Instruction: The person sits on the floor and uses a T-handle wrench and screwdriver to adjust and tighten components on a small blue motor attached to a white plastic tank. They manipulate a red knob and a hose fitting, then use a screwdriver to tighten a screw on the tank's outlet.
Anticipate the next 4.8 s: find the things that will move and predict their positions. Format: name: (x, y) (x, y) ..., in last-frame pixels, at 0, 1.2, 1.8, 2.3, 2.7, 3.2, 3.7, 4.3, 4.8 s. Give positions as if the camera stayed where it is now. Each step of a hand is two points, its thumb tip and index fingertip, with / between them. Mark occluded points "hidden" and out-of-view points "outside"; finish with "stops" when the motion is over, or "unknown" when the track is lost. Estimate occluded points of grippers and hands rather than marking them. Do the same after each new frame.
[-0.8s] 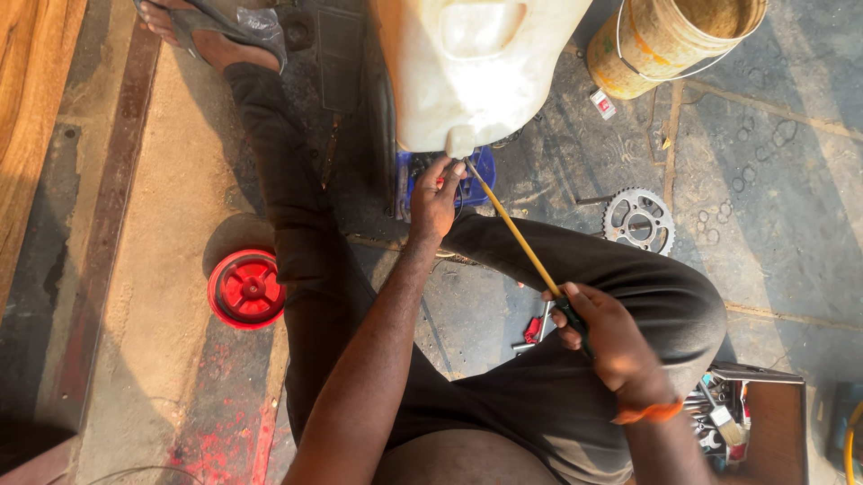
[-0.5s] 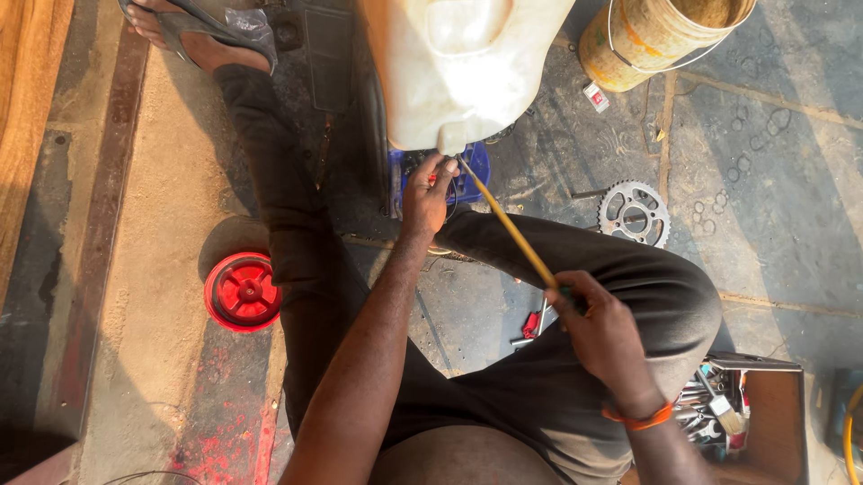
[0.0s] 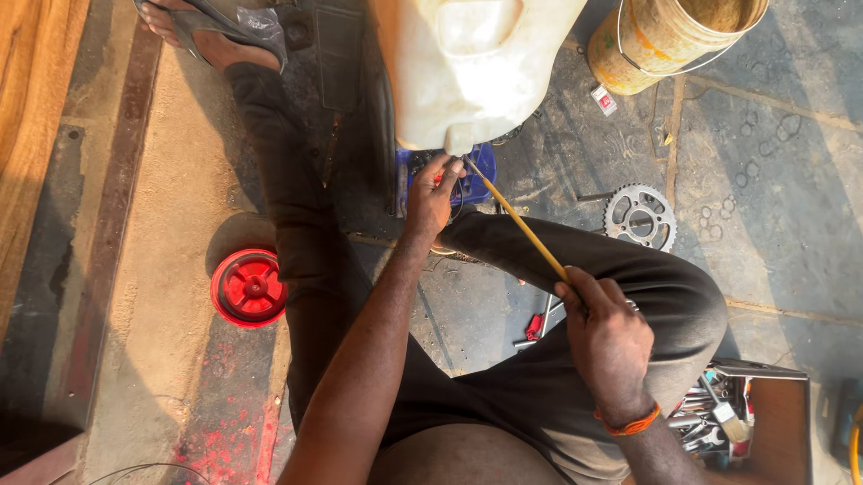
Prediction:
left hand: (460, 164)/(460, 156) (460, 159)/(456, 155) (459, 159)/(453, 159) (457, 158)/(456, 158) (464, 157)/(454, 158) (459, 156)/(453, 156) (460, 154)/(452, 159) (456, 155)/(449, 154) (450, 162)/(443, 152)
right hand: (558, 294)/(575, 282) (549, 298)/(552, 284) (542, 296)/(546, 276) (557, 272)/(536, 264) (553, 292)/(559, 259) (558, 277)/(542, 267) (559, 273)/(555, 254) (553, 280)/(559, 252) (573, 277)/(548, 273)

